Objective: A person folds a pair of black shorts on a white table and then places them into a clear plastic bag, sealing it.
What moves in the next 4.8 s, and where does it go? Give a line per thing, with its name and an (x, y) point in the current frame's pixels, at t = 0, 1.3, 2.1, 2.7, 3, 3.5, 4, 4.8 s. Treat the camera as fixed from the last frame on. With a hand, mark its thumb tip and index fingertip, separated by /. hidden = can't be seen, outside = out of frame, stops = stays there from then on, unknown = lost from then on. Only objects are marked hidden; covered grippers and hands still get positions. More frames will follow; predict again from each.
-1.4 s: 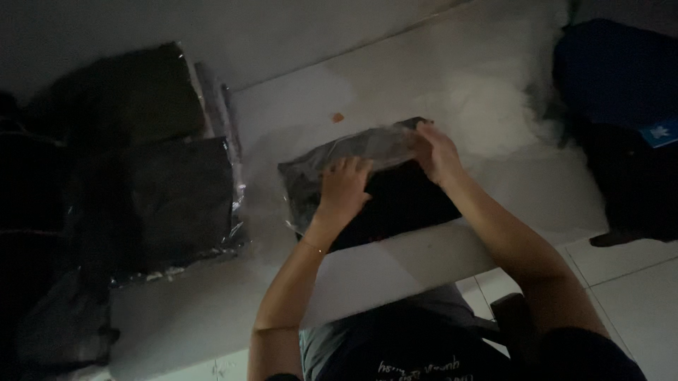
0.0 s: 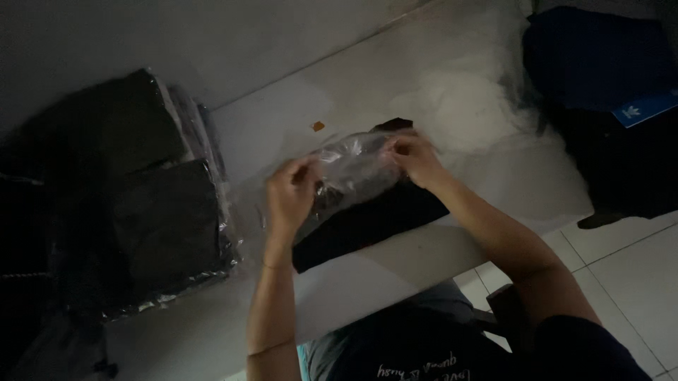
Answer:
black shorts: (362, 201) (362, 201) (362, 201) (362, 201) (359, 195) (356, 198) (353, 187) (407, 202)
clear plastic bag: (339, 178) (246, 135) (298, 162) (309, 174) (312, 170) (312, 170) (312, 170) (318, 174)
left hand: (318, 162)/(320, 160) (359, 221)/(323, 166) (357, 230)/(341, 150) (359, 247)/(358, 231) (310, 243)/(296, 231) (312, 227)/(283, 224) (390, 219)/(356, 201) (317, 210)/(318, 201)
right hand: (378, 158)/(382, 157) (364, 119)/(328, 115) (357, 151)/(336, 154) (350, 166)/(346, 164) (409, 155)/(425, 143) (407, 188)/(413, 155) (359, 184)/(369, 157) (416, 191)/(407, 157)

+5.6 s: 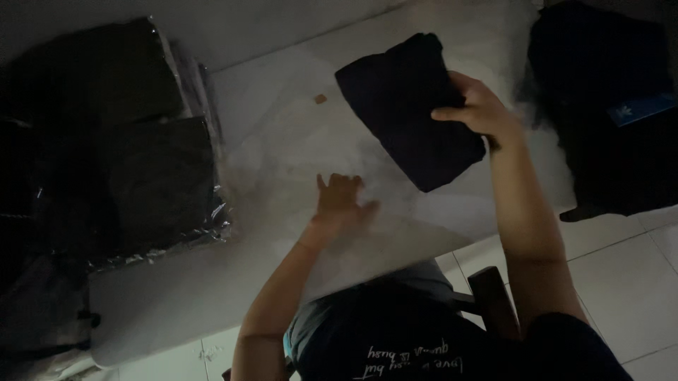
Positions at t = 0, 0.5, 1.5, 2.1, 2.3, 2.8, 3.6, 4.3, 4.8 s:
black shorts: (411, 111) (389, 141) (371, 180) (352, 172) (344, 174) (311, 167) (314, 164) (317, 164) (315, 178)
clear plastic bag: (323, 159) (324, 163) (317, 151) (317, 157) (317, 166) (335, 190) (337, 180) (335, 182) (334, 192)
left hand: (378, 200)/(365, 187) (363, 176)/(360, 177) (352, 166)/(349, 161) (373, 216)/(344, 197) (370, 227)/(360, 217) (385, 272)/(373, 280) (354, 217)/(361, 206) (355, 226)/(363, 209) (357, 225)/(367, 207)
right hand: (430, 114)/(425, 77) (407, 148)/(403, 125) (371, 178)/(368, 172) (355, 159)/(360, 137) (351, 166)/(354, 151) (311, 162)/(299, 142) (325, 171)/(326, 147) (335, 219)/(311, 187) (323, 178)/(314, 160)

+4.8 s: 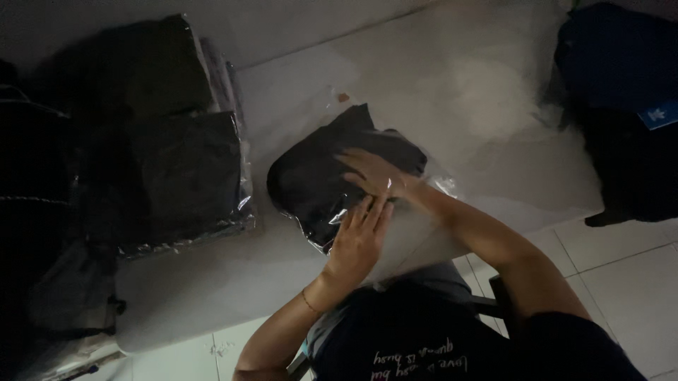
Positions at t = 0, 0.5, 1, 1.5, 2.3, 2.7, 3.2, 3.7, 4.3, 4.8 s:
black shorts: (339, 174) (356, 158) (347, 151) (348, 155) (352, 163) (348, 165) (357, 159) (363, 157) (366, 152) (370, 140)
clear plastic bag: (356, 188) (371, 180) (365, 175) (362, 177) (361, 184) (357, 186) (362, 183) (366, 184) (368, 181) (368, 173)
left hand: (379, 221)/(390, 203) (413, 243)/(411, 218) (427, 258)/(430, 242) (409, 210)/(401, 214) (324, 130)/(310, 121) (321, 130)/(312, 126) (324, 134)/(315, 132) (331, 143)/(318, 135) (331, 144)/(318, 134) (286, 142)/(278, 146)
right hand: (344, 175)/(335, 157) (362, 177)/(370, 153) (366, 164)/(362, 143) (365, 160)/(375, 132) (371, 127)/(382, 120) (374, 126)/(373, 124) (388, 121)/(390, 107) (365, 137)/(381, 106) (379, 138)/(384, 123) (341, 171)/(336, 155)

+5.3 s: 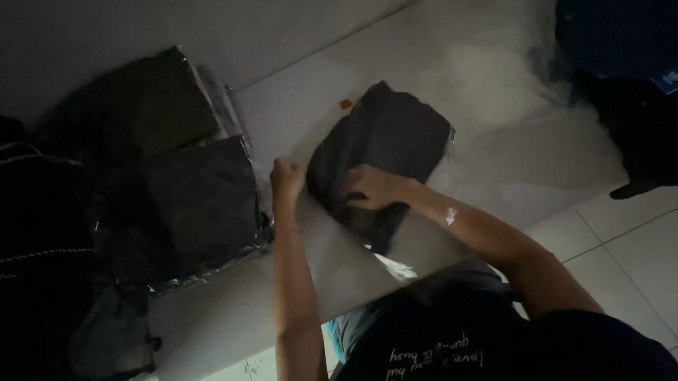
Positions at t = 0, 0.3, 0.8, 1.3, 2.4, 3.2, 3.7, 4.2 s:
black shorts: (379, 161) (379, 162) (389, 170) (386, 171) (389, 169) (387, 179) (374, 180) (372, 184)
clear plastic bag: (381, 182) (387, 183) (389, 184) (391, 185) (398, 181) (401, 188) (390, 189) (384, 190)
left hand: (294, 166)/(292, 165) (299, 190)/(287, 184) (300, 184)/(301, 196) (319, 195)/(321, 200) (311, 180)/(317, 189) (332, 190)/(330, 202) (334, 183)/(329, 194) (310, 223)/(302, 212)
right hand: (348, 201)/(337, 194) (344, 192)/(330, 184) (364, 203)/(354, 196) (374, 228)/(373, 225) (386, 212)/(368, 195) (420, 237)/(395, 215) (399, 229)/(380, 216) (379, 231)/(358, 233)

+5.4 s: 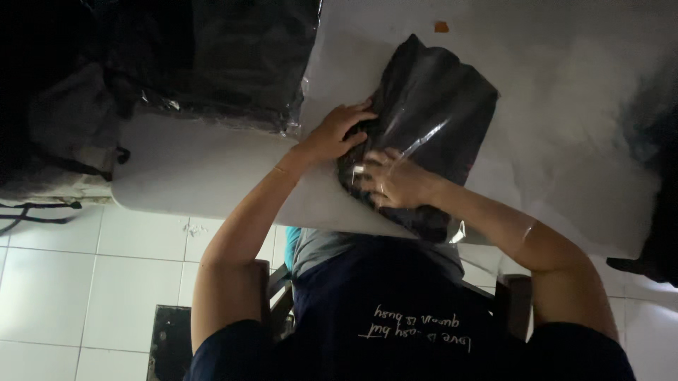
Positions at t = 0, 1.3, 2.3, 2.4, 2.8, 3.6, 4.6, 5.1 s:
black shorts: (422, 138) (415, 144) (412, 165) (411, 166) (416, 172) (404, 169) (416, 178) (421, 175)
clear plastic bag: (432, 148) (427, 153) (434, 172) (434, 173) (427, 176) (417, 173) (421, 179) (429, 177)
left hand: (366, 134)/(376, 115) (350, 159)/(370, 153) (383, 94)/(364, 103) (389, 93)/(368, 99) (386, 71)/(384, 95) (367, 83)/(351, 82) (396, 115)/(383, 119) (405, 101)/(385, 70)
right hand: (374, 201)/(362, 184) (450, 213)/(434, 187) (499, 114)/(485, 124) (490, 114)/(480, 119) (474, 140)/(480, 119) (503, 81)/(493, 66) (411, 97)/(412, 81) (552, 152)/(546, 159)

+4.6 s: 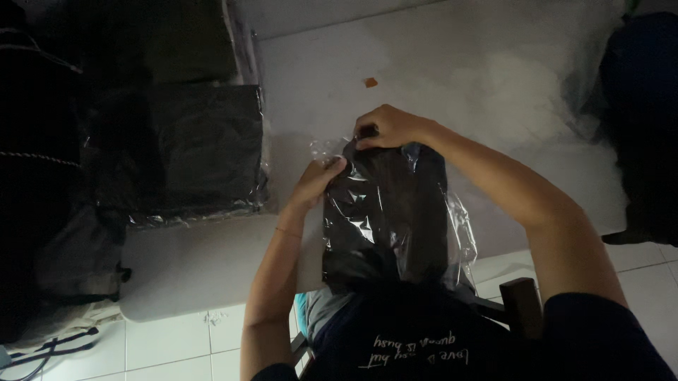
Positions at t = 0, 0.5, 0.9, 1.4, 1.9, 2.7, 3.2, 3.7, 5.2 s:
black shorts: (386, 212) (386, 209) (388, 213) (405, 194) (419, 193) (416, 201) (417, 207) (417, 199) (405, 193)
clear plastic bag: (390, 212) (393, 209) (403, 208) (416, 186) (422, 177) (415, 184) (408, 179) (410, 154) (397, 167)
left hand: (349, 164)/(343, 168) (350, 151)/(325, 132) (438, 121)/(423, 106) (361, 160)/(340, 162) (348, 187)/(342, 194) (354, 139)/(342, 139) (332, 149)/(335, 150) (312, 142)/(315, 118) (328, 148)/(311, 142)
right hand: (354, 147)/(353, 132) (498, 154)/(497, 161) (429, 162)/(431, 142) (406, 142)/(412, 126) (459, 76)/(463, 76) (473, 140)/(478, 138) (480, 135)/(501, 129) (505, 100)/(531, 95) (448, 128)/(457, 126)

